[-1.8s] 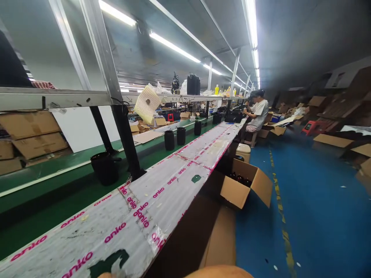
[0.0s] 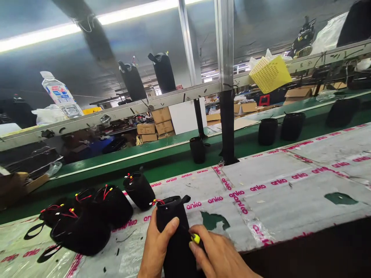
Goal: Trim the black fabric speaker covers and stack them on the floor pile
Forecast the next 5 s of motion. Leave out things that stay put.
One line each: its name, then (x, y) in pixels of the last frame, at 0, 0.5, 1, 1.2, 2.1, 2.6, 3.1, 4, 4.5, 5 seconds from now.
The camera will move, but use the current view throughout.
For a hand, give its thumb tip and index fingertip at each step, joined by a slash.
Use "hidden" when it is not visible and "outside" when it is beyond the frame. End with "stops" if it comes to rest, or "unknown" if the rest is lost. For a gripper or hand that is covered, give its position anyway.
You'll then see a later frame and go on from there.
black fabric speaker cover: (176, 236) (170, 249) (172, 246) (172, 246) (178, 239) (172, 239) (174, 242) (176, 239) (176, 244) (174, 244)
yellow and black utility knife: (196, 239) (197, 225) (197, 225) (196, 226) (194, 225) (194, 217) (191, 222) (192, 222) (197, 222) (201, 225)
left hand: (176, 215)/(169, 205) (182, 225)/(176, 209) (183, 226)/(175, 209) (183, 226)/(175, 208) (187, 229)/(178, 211) (184, 226)/(179, 215) (186, 229)/(180, 215) (189, 228)/(178, 212) (187, 229)/(177, 212) (185, 228)/(176, 211)
right hand: (196, 244)/(189, 234) (200, 231)/(197, 227) (196, 231)/(198, 229) (196, 230)/(198, 230) (209, 238)/(200, 231) (193, 223)/(197, 221) (190, 226)/(196, 226) (195, 229)/(196, 227) (192, 222)/(197, 225) (198, 229)/(204, 229)

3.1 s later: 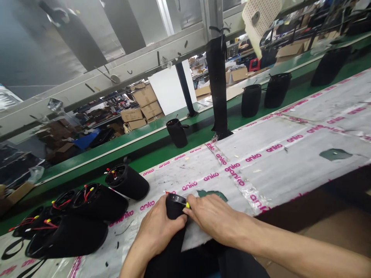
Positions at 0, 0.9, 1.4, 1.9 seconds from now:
yellow and black utility knife: (188, 205) (188, 206) (194, 205) (198, 207)
right hand: (187, 210)/(193, 209) (192, 211)/(193, 210) (188, 207)/(194, 208) (196, 211)/(201, 210)

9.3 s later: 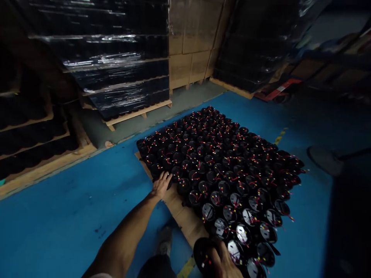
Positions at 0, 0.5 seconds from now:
black fabric speaker cover: (208, 255) (173, 200)
right hand: (213, 261)/(203, 245) (174, 203)/(171, 201)

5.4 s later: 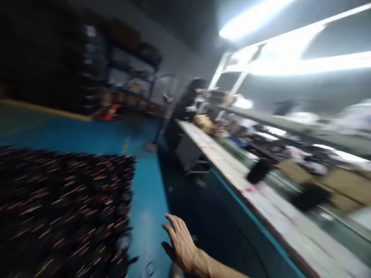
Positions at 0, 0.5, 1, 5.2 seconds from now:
right hand: (171, 241)/(167, 225) (268, 163)/(274, 162) unknown

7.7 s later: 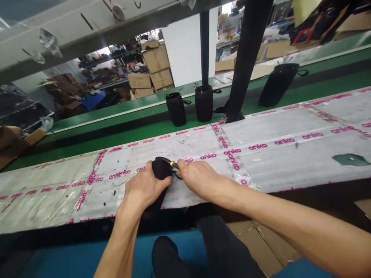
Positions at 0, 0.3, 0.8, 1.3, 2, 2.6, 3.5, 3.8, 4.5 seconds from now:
yellow and black utility knife: (174, 165) (175, 162) (174, 162) (183, 171) (181, 175) (180, 174) (184, 172) (179, 172) (195, 167)
black fabric speaker cover: (158, 180) (158, 181) (158, 180) (162, 185) (163, 189) (164, 188) (169, 186) (164, 187) (161, 188)
left hand: (169, 176)/(154, 169) (169, 176)/(152, 161) (168, 176)/(155, 155) (170, 184)/(158, 160) (170, 187)/(160, 162) (171, 185)/(160, 162) (175, 185)/(162, 161) (171, 186)/(159, 161) (170, 186)/(156, 161)
right hand: (184, 171)/(182, 168) (182, 168)/(182, 165) (179, 170)/(183, 166) (186, 178)/(189, 175) (185, 183)/(189, 181) (186, 180)/(189, 177) (193, 181)/(191, 175) (184, 180)/(185, 174) (197, 172)/(197, 174)

